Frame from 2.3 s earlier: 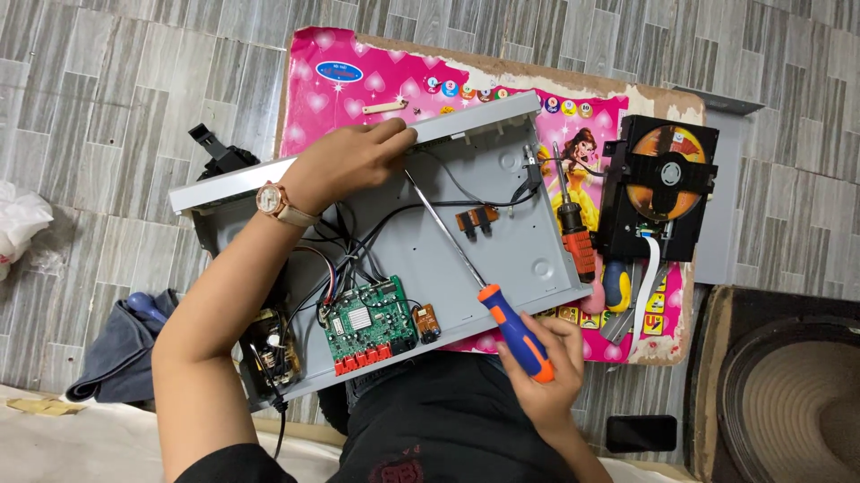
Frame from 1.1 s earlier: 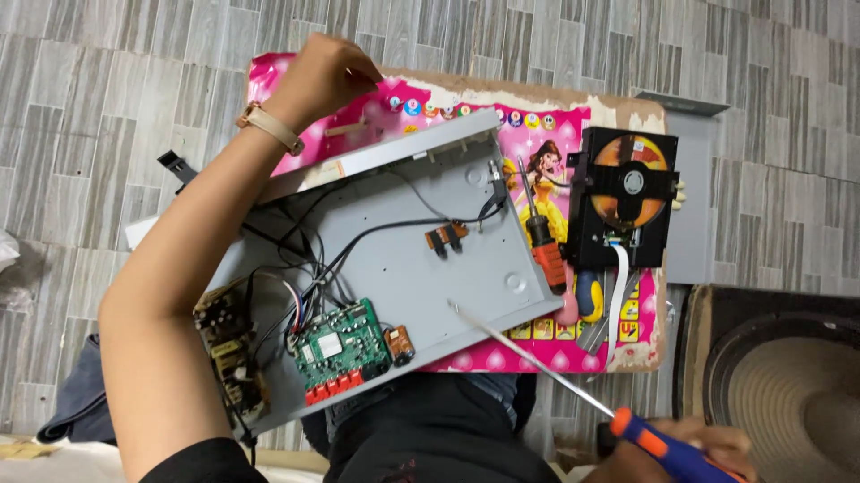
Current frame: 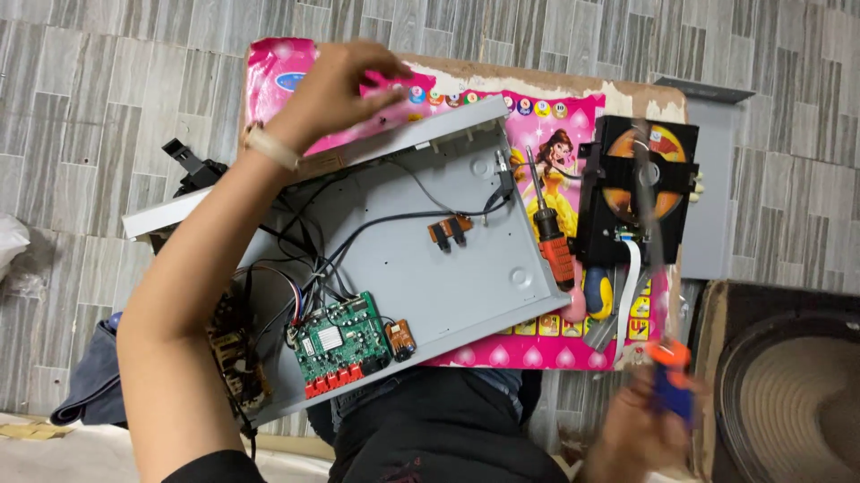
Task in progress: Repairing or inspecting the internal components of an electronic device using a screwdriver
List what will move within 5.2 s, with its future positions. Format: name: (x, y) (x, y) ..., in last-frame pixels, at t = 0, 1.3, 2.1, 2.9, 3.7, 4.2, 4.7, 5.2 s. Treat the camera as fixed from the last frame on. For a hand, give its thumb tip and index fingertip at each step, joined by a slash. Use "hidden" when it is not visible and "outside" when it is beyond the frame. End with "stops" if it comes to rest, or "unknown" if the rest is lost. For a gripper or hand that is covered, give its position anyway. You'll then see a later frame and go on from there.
long screwdriver with blue and orange handle: (669, 357) (516, 286) (514, 286) (498, 293) (499, 294) (501, 293) (502, 293) (508, 289)
left hand: (404, 91)/(406, 76) (412, 138)/(433, 105) (410, 140)/(433, 103) (414, 136)/(429, 110) stops
right hand: (675, 420)/(699, 389) (526, 334)/(540, 329) (522, 334)/(537, 329) (498, 342)/(523, 317) (506, 344)/(523, 323) (503, 337)/(510, 319) (506, 335)/(536, 321) (538, 346)/(552, 309)

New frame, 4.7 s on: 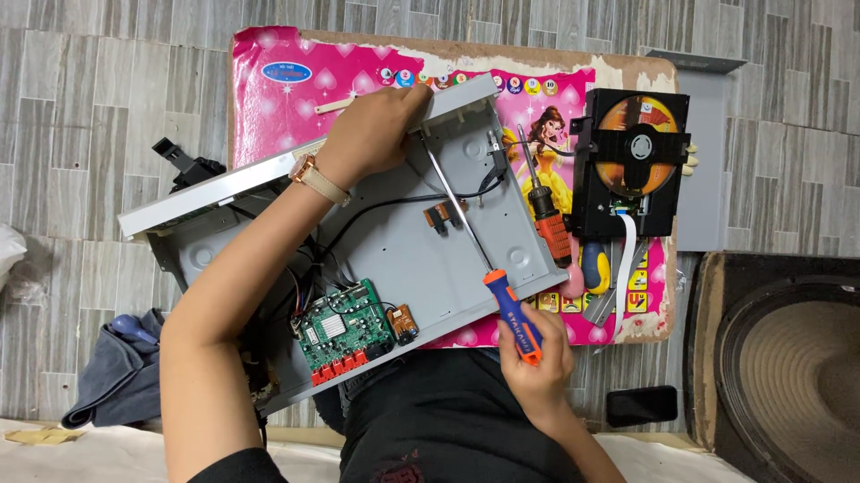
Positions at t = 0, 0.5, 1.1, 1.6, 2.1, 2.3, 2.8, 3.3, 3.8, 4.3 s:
right hand: (502, 323)/(531, 306) (533, 331)/(546, 294) (571, 326)/(508, 314) (526, 332)/(538, 303) (515, 334)/(537, 299) (519, 328)/(536, 302) (518, 320)/(516, 300) (533, 335)/(549, 298) (504, 339)/(528, 308) (513, 329)/(536, 298)

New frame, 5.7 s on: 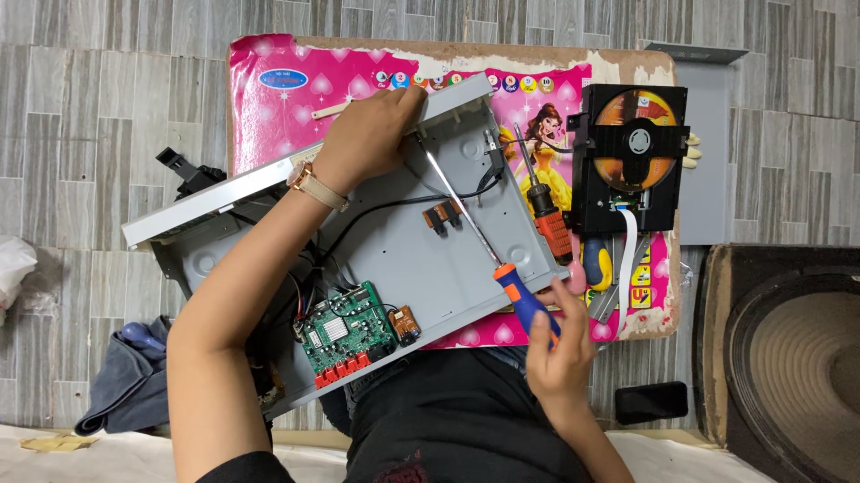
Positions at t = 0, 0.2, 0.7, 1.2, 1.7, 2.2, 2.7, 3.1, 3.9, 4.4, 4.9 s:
left hand: (401, 133)/(412, 101) (400, 133)/(412, 100) (401, 131)/(413, 99) (401, 132)/(412, 100) (398, 133)/(411, 98) (400, 131)/(411, 98) (398, 130)/(412, 96) (399, 131)/(411, 98) (404, 127)/(412, 99) (403, 122)/(433, 85) (413, 129)/(407, 131)
right hand: (541, 315)/(557, 284) (511, 323)/(537, 298) (548, 325)/(554, 281) (559, 337)/(534, 300) (516, 336)/(533, 305) (525, 334)/(560, 288) (516, 333)/(537, 291) (511, 329)/(521, 302) (530, 333)/(549, 290) (524, 322)/(563, 282) (507, 315)/(542, 281)

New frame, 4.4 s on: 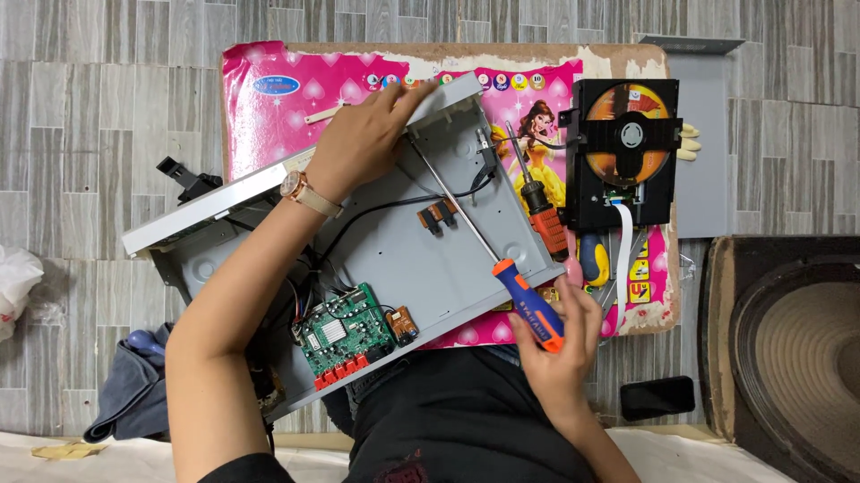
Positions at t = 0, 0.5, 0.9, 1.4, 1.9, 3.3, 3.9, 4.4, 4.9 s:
left hand: (396, 124)/(424, 87) (406, 131)/(401, 134) (405, 130)/(403, 132) (401, 131)/(408, 129) (399, 132)/(408, 127) (401, 132)/(411, 124) (405, 130)/(409, 128) (400, 130)/(416, 120) (404, 129)/(411, 126)
right hand: (522, 320)/(559, 279) (505, 314)/(538, 278) (521, 317)/(542, 295) (516, 310)/(536, 287) (514, 311)/(535, 289) (507, 315)/(526, 293) (526, 340)/(537, 300) (511, 335)/(518, 297) (516, 339)/(542, 303)

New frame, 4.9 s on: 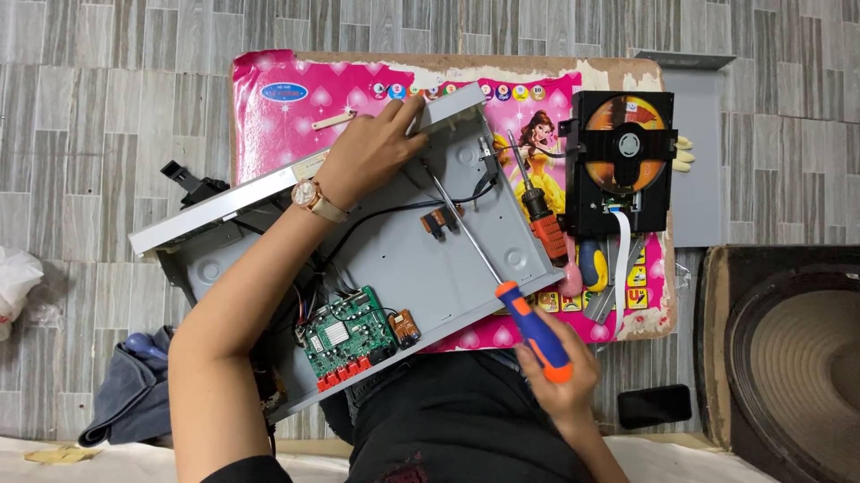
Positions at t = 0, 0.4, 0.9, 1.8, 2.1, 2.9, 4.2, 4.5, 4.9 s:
long screwdriver with blue and orange handle: (509, 293) (509, 293) (505, 294) (506, 295) (505, 294) (507, 295) (511, 297) (573, 324) (523, 341)
left hand: (408, 137)/(414, 134) (417, 141)/(420, 125) (414, 145)/(433, 132) (414, 150)/(421, 141) (410, 149)/(412, 145) (409, 153)/(416, 142) (350, 82)/(350, 79) (302, 175)/(295, 127) (287, 199)/(272, 176)
right hand: (516, 346)/(543, 310) (518, 350)/(545, 311) (512, 350)/(539, 310) (511, 352)/(539, 310) (511, 352)/(538, 311) (511, 353)/(541, 310) (521, 357)/(546, 316) (611, 385)/(621, 350) (551, 403)/(570, 368)

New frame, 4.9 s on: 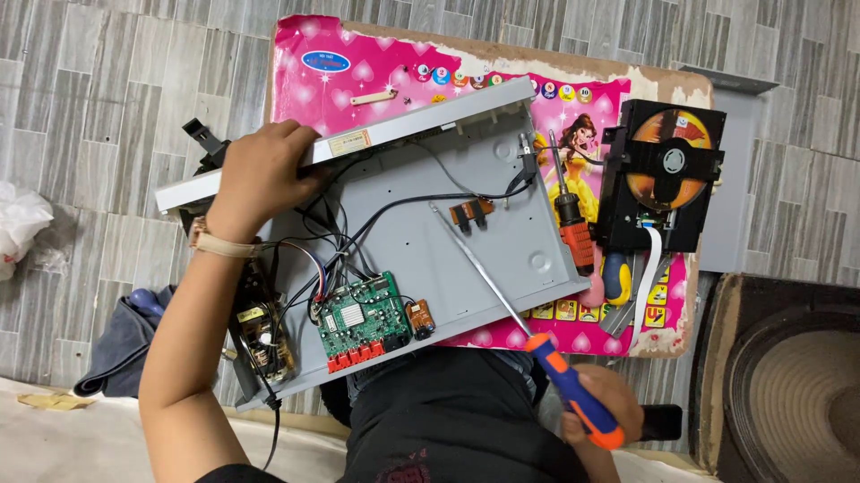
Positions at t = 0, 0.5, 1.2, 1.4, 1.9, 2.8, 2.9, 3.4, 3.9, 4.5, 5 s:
long screwdriver with blue and orange handle: (540, 346) (483, 357) (419, 315) (415, 312) (417, 314) (418, 312) (417, 314) (420, 313) (422, 314) (423, 313) (398, 324)
left hand: (319, 172)/(307, 146) (330, 171)/(321, 141) stops
right hand: (562, 411)/(585, 378) (495, 423)/(521, 405) (424, 366)/(437, 363) (422, 362)/(433, 359) (424, 363)/(435, 363) (426, 358)/(437, 358) (426, 357)/(436, 358) (427, 360)/(438, 358) (431, 362)/(441, 360) (430, 359)/(442, 359) (407, 369)/(400, 367)

